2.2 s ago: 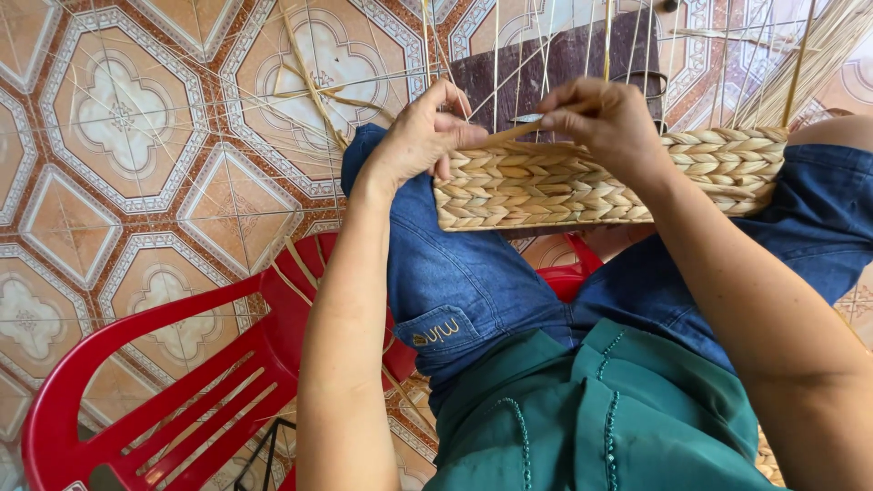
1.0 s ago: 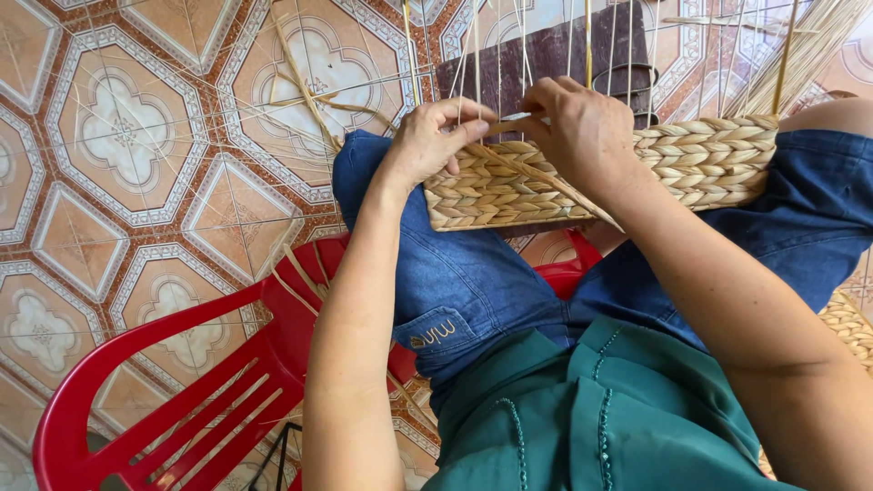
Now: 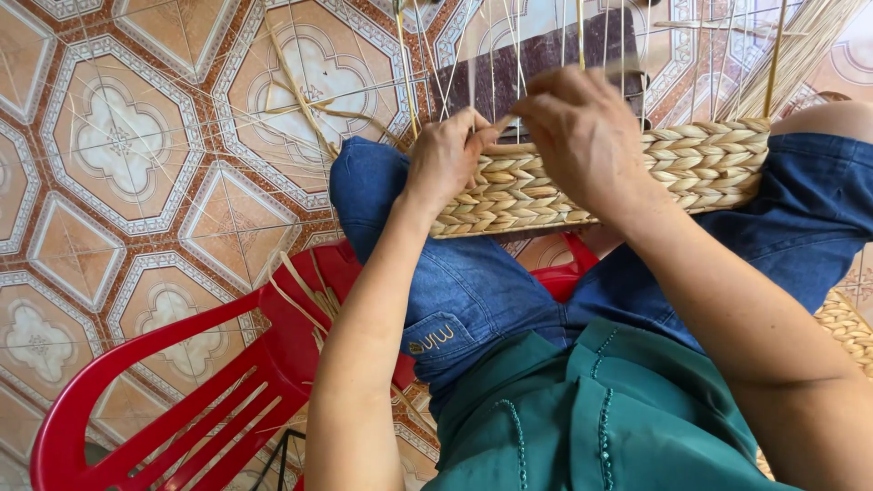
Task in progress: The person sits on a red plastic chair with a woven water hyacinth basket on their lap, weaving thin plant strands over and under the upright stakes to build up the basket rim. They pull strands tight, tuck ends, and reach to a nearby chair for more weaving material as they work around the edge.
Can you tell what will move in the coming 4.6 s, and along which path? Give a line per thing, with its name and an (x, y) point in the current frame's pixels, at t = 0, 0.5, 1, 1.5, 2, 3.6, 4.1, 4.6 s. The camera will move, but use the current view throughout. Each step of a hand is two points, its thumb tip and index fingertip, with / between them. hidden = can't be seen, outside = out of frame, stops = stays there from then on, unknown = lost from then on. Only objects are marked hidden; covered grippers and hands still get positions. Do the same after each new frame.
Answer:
woven water hyacinth basket: (596, 175) (600, 177) (596, 177) (594, 173) (592, 176) (584, 160) (619, 158) (591, 152)
short tan hyacinth strand: (525, 112) (506, 67) (532, 150) (520, 158) (529, 105) (614, 156) (655, 146) (629, 148)
left hand: (495, 133)/(488, 135) (485, 127)/(488, 130) (494, 120)/(498, 132) (500, 115)/(491, 111) (503, 127)/(500, 133) (511, 98)/(508, 111) (523, 102)/(530, 111) (518, 94)/(519, 99)
right hand: (527, 116)/(524, 108) (521, 110)/(515, 117) (548, 149)/(571, 143) (546, 164)/(569, 153) (552, 97)/(539, 99) (851, 168)/(859, 152) unknown

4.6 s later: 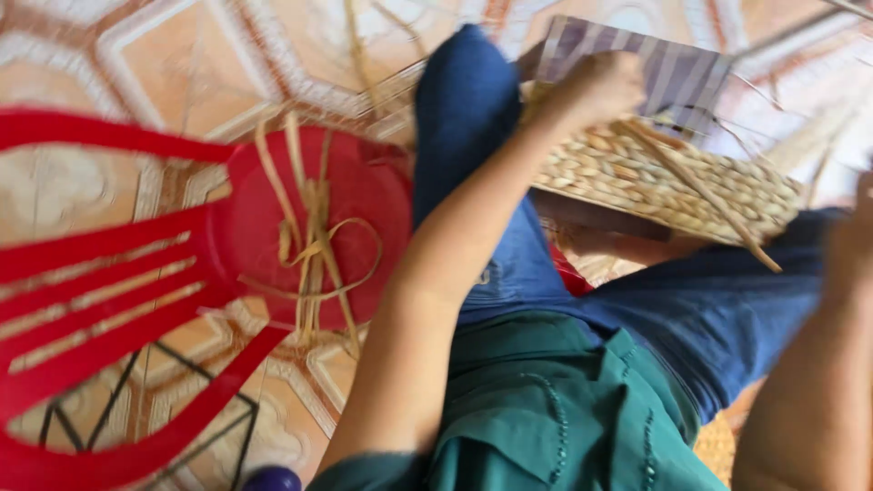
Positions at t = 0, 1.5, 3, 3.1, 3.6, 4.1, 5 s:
woven water hyacinth basket: (662, 180) (684, 179) (638, 150) (641, 149) (699, 167) (699, 167) (700, 178)
short tan hyacinth strand: (698, 191) (679, 161) (638, 127) (646, 128) (748, 179) (748, 179) (726, 197)
long tan hyacinth strand: (319, 245) (319, 245) (312, 220) (310, 207) (556, 156) outside (786, 231)
left hand: (632, 92)/(627, 99) (635, 90)/(626, 97) (310, 204)/(309, 205) (298, 186)/(305, 184) (551, 195)/(547, 152) (398, 110)/(405, 101) (638, 123)/(639, 113)
right hand: (852, 218)/(862, 188) (694, 133)/(701, 114) (677, 119)/(669, 121) (694, 123)/(682, 113) (646, 136)/(636, 120) outside (646, 111)/(654, 104)

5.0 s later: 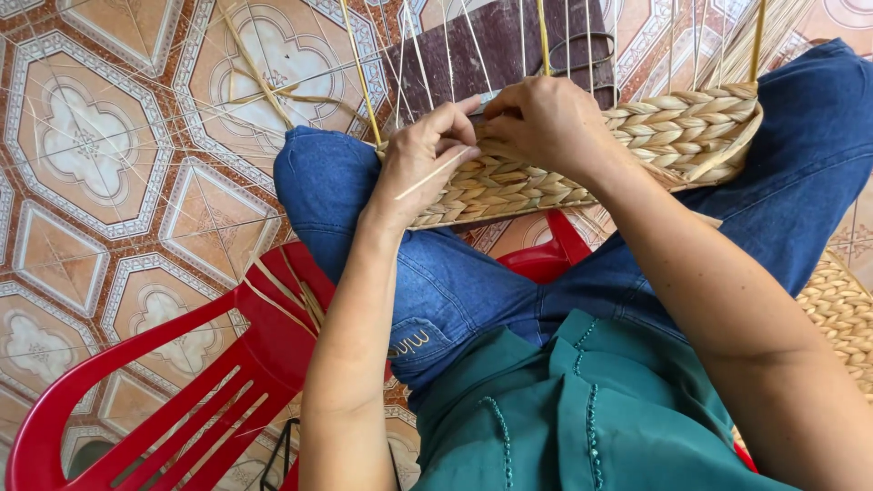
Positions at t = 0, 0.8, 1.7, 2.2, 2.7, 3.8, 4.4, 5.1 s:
short tan hyacinth strand: (607, 164) (519, 101) (540, 155) (531, 138) hidden hidden hidden (549, 143)
long tan hyacinth strand: (675, 177) (697, 160) (550, 47) (626, 89) (562, 106) (588, 35) (592, 107) (682, 102)
left hand: (479, 147)/(471, 141) (494, 119)/(488, 127) (489, 129)/(492, 129) (502, 111)/(481, 77) (513, 119)/(513, 119) (507, 119)/(508, 116) (517, 127)/(517, 124) (513, 95)/(505, 80)
right hand: (483, 128)/(491, 112) (515, 93)/(521, 82) (525, 119)/(513, 81) (525, 157)/(553, 119) (554, 107)/(563, 83) (536, 79)/(538, 85) (562, 99)/(547, 90) (574, 170)/(592, 145)

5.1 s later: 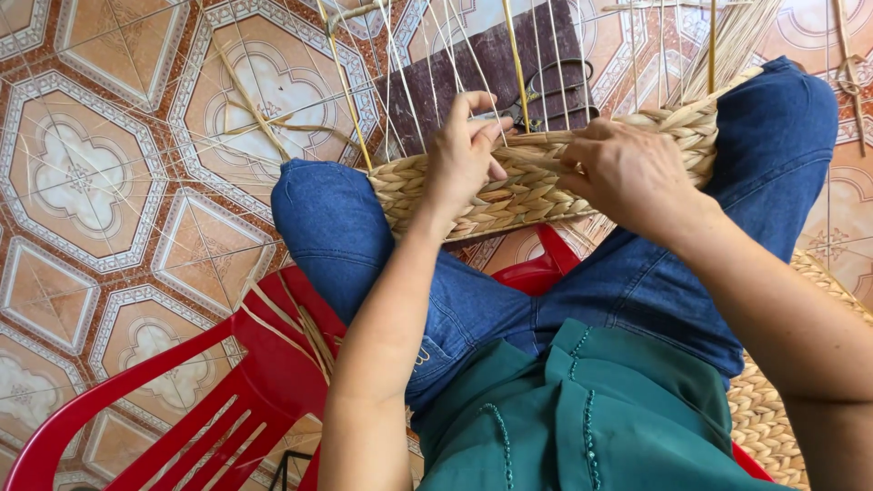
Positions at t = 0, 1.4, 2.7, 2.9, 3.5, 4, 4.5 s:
woven water hyacinth basket: (546, 175) (545, 175) (533, 179) stops
short tan hyacinth strand: (535, 161) (574, 160) (588, 166) (588, 172) (582, 167) (571, 101) hidden
long tan hyacinth strand: (655, 120) (677, 130) (597, 58) (602, 102) (676, 123) (697, 124) (707, 147)
left hand: (498, 118)/(491, 104) (512, 134)/(517, 128) (533, 122)/(531, 126) (538, 137)/(546, 138) (528, 114)/(533, 113) (546, 122)/(544, 121) (551, 126)/(552, 124)
right hand: (559, 185)/(575, 161) (588, 111)/(576, 113) (622, 78)/(602, 93) (613, 104)/(603, 76) (613, 180)/(596, 140) (572, 108)/(565, 90) (595, 123)/(607, 102)

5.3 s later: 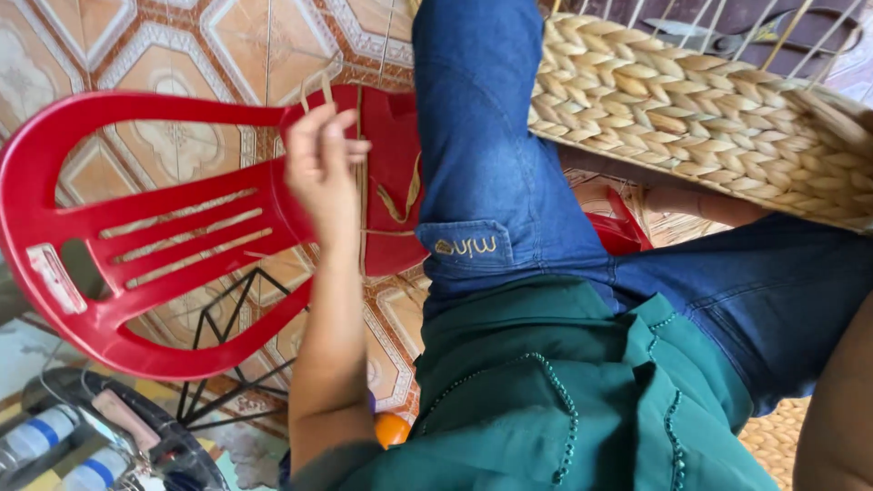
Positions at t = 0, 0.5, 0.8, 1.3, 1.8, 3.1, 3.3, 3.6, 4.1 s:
woven water hyacinth basket: hidden hidden hidden (768, 122) (768, 122) (768, 122) (768, 122) (763, 128) (721, 130)
long pale twisted hyacinth strand: (406, 198) (412, 177) (348, 134) (569, 115) (805, 129) outside outside outside outside
left hand: (346, 128)/(347, 113) (394, 181)/(386, 190) (299, 117)/(293, 113) outside outside outside outside outside outside

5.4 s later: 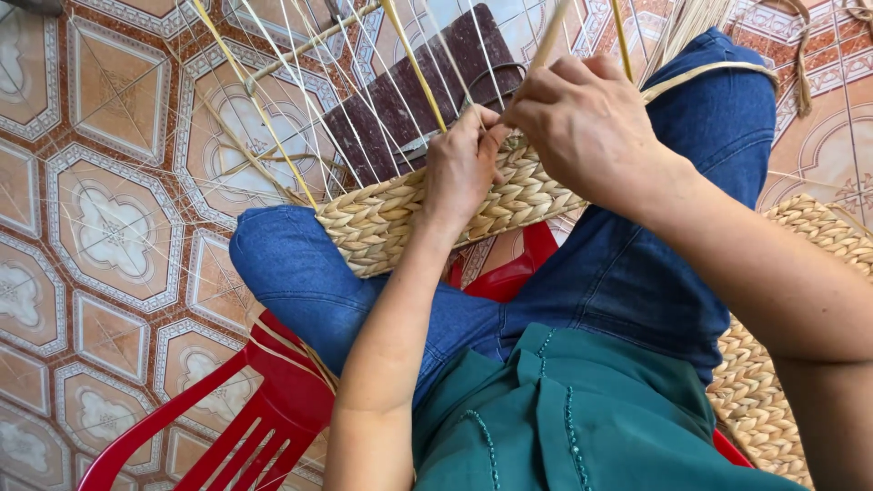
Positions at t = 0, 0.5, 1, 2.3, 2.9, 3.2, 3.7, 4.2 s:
long tan hyacinth strand: (548, 41) (505, 63) (536, 98) hidden (644, 131) (633, 133) (613, 137) (613, 137)
long pale twisted hyacinth strand: (675, 82) (684, 109) (692, 94) (561, 88) (541, 77) (564, 54) (619, 16) (645, 94)
left hand: (508, 128)/(503, 131) (493, 126)/(496, 123) (507, 136)/(512, 127) (534, 127)/(529, 128) (523, 111)/(527, 104) (524, 109)/(525, 103) (534, 108)/(538, 89) (498, 107)/(491, 92)
right hand: (531, 117)/(516, 107) (535, 96)/(529, 105) (544, 93)/(531, 84) (561, 112)/(557, 96) (591, 42)/(578, 69) (615, 53)/(593, 67) (549, 118)/(561, 87) (671, 51)/(682, 48)

